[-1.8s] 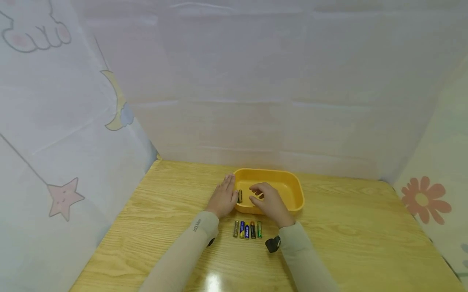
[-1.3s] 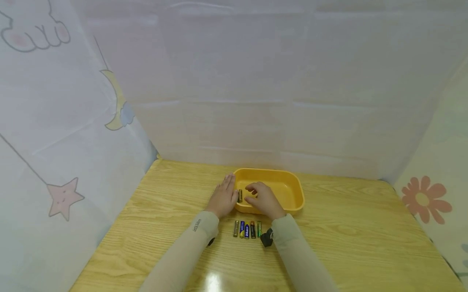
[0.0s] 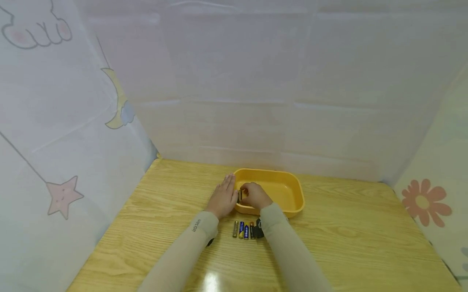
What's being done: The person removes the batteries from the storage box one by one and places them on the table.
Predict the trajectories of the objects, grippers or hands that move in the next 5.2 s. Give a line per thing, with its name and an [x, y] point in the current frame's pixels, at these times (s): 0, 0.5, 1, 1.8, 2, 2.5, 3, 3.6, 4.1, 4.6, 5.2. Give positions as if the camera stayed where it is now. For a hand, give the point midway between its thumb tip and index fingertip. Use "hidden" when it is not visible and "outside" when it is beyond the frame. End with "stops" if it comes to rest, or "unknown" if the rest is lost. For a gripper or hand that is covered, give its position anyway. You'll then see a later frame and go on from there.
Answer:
gold and black battery: [241, 195] [241, 196] [242, 195] [246, 194] [248, 194] [251, 195] [252, 195] [255, 195] [256, 198] [259, 202] [261, 209]
right hand: [245, 197] [245, 197] [245, 198] [249, 198] [252, 198] [255, 198] [256, 198] [261, 197] [262, 199] [264, 204] [267, 212]

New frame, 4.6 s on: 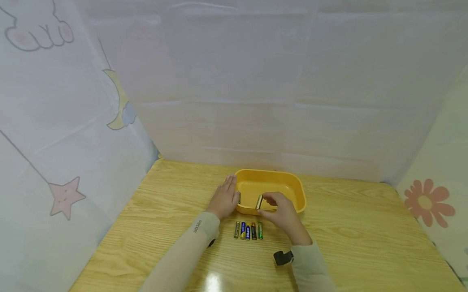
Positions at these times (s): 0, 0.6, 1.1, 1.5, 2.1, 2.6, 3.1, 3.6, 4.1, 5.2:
gold and black battery: [260, 202] [262, 210] [264, 215] [265, 221] [266, 227] stops
right hand: [265, 205] [268, 213] [271, 218] [270, 225] [271, 231] stops

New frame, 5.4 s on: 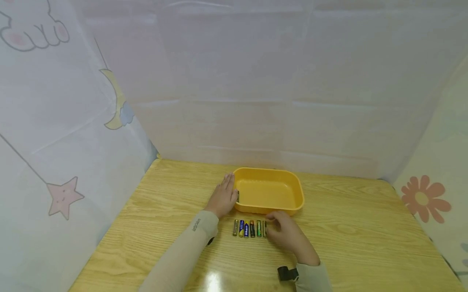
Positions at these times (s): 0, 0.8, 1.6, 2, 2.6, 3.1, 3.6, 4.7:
right hand: [272, 225] [267, 201] [253, 193] [247, 194] [244, 196] [243, 197] [242, 197] [246, 195]

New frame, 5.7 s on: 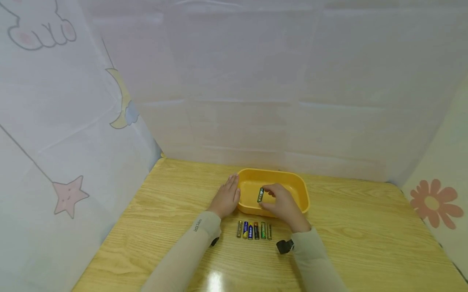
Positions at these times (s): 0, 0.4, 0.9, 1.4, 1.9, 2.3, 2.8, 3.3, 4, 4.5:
black and green battery with white lettering: [260, 195] [267, 197] [273, 206] [276, 215] [277, 224] [277, 227] stops
right hand: [266, 197] [272, 199] [279, 208] [282, 217] [283, 226] [283, 231] [283, 235] stops

